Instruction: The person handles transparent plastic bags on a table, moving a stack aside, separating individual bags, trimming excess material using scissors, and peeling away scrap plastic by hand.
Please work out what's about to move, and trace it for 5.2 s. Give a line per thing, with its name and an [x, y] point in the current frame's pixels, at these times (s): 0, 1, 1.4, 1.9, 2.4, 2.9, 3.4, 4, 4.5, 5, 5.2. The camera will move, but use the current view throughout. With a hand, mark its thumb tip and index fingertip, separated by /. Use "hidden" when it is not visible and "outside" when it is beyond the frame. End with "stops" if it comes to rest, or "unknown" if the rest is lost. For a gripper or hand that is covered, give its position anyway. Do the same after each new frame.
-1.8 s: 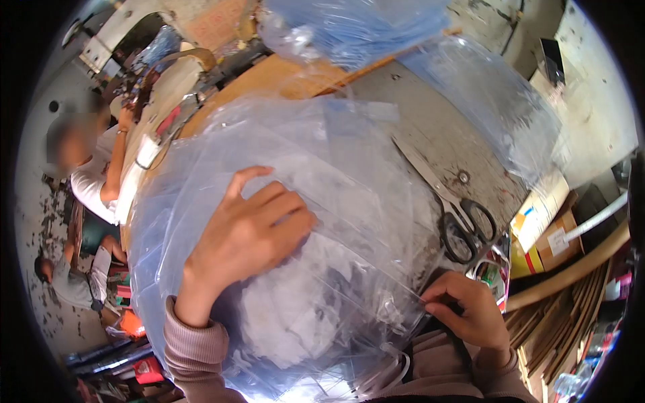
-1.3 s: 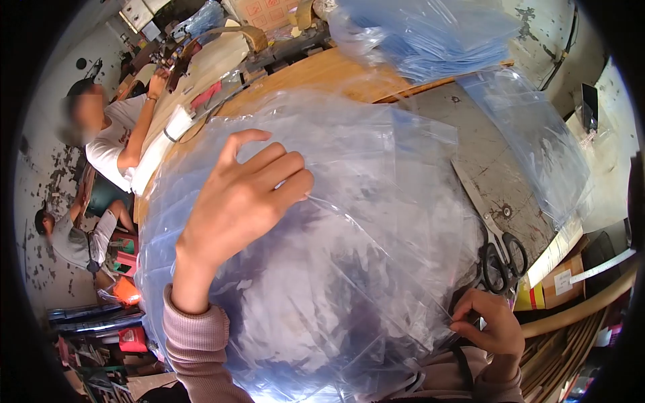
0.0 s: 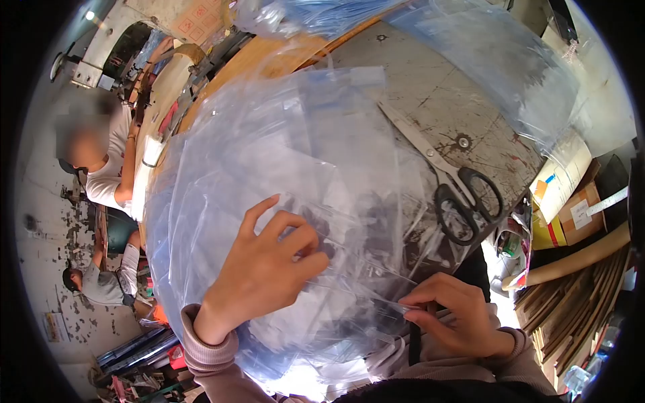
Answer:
clear plastic bag with handles: [312, 227] [298, 244] [297, 259] [321, 257] [319, 215] [324, 210] [326, 217] [325, 235] [323, 231] [339, 220] [332, 220]
left hand: [301, 267]/[308, 270] [303, 368]/[263, 370] [312, 359]/[267, 357] [319, 376]/[302, 362] [387, 326]/[380, 317] [389, 330]/[378, 317] [379, 341]/[363, 340] [244, 309]/[233, 302] [241, 310]/[237, 299] [273, 322]/[264, 312] [294, 337]/[285, 326]
right hand: [406, 317]/[406, 301] [455, 267]/[464, 266] [346, 347]/[334, 317] [361, 294]/[365, 240] [408, 327]/[400, 309] [429, 266]/[408, 306] [436, 275]/[399, 306] [395, 341]/[384, 346] [398, 338]/[399, 344] [394, 369]/[378, 354] [385, 372]/[365, 359]

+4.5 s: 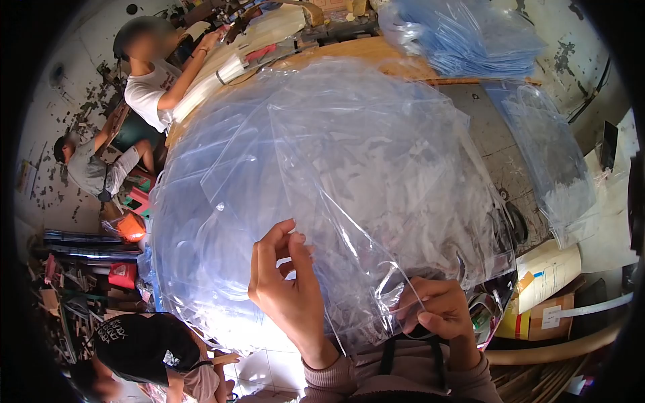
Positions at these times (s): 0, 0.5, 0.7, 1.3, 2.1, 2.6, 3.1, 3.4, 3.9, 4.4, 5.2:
clear plastic bag with handles: [388, 207] [405, 203] [395, 203] [395, 224] [576, 155] [545, 157] stops
clear plastic bag with handles: hidden hidden hidden hidden [354, 206] [354, 206] [354, 206] [348, 220] [390, 203] [393, 193] [398, 189]
left hand: [291, 237]/[290, 225] [331, 257]/[313, 248] [334, 283]/[325, 271] [295, 348]/[299, 337] [295, 324]/[298, 310] [314, 294]/[307, 273] [342, 314]/[323, 271] [324, 315]/[324, 292] [365, 284]/[367, 279] [378, 270]/[389, 260] [388, 269]/[385, 255]
right hand: [418, 318]/[411, 328] [404, 347]/[395, 329] [390, 351]/[381, 331] [446, 226]/[477, 126] [616, 238]/[615, 229] [589, 216]/[590, 215] [513, 260]/[520, 249] [437, 262]/[431, 248] [437, 272]/[451, 269] [435, 263]/[441, 248] [475, 258]/[490, 241]

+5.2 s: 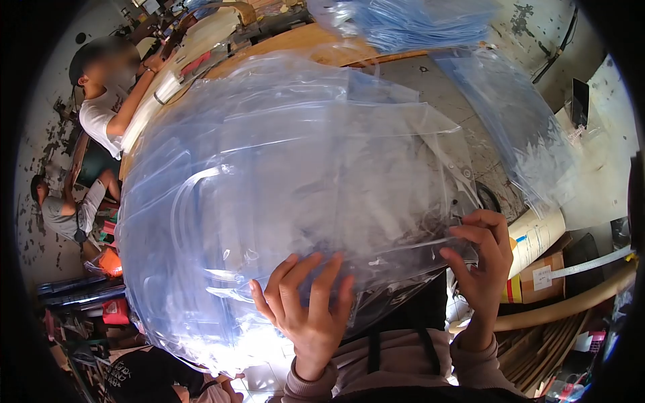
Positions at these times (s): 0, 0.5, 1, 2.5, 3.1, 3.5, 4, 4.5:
right hand: [442, 250]/[456, 231] [441, 255]/[454, 242] [436, 264]/[450, 242] [453, 255]/[458, 245] stops

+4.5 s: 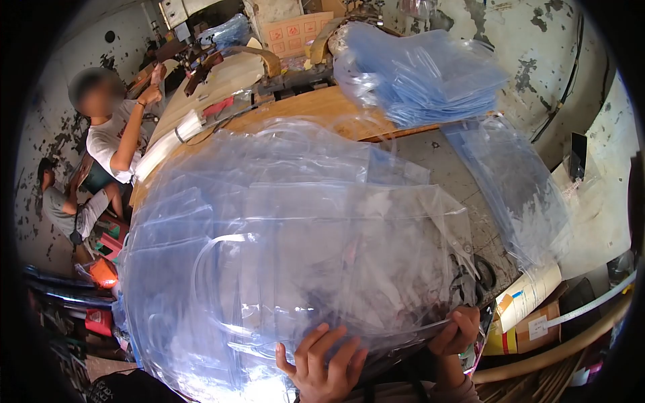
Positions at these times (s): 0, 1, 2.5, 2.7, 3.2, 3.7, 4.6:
left hand: [360, 350]/[350, 341] [364, 348]/[353, 351] [364, 349]/[351, 352] [363, 350]/[351, 352] [364, 349]/[352, 352] [350, 387]/[282, 401] outside/[304, 359]
right hand: [451, 323]/[456, 314] [449, 324]/[454, 316] [451, 322]/[456, 316] [450, 323]/[455, 316] [450, 323]/[456, 315] [450, 324]/[455, 316] [400, 385]/[409, 381]

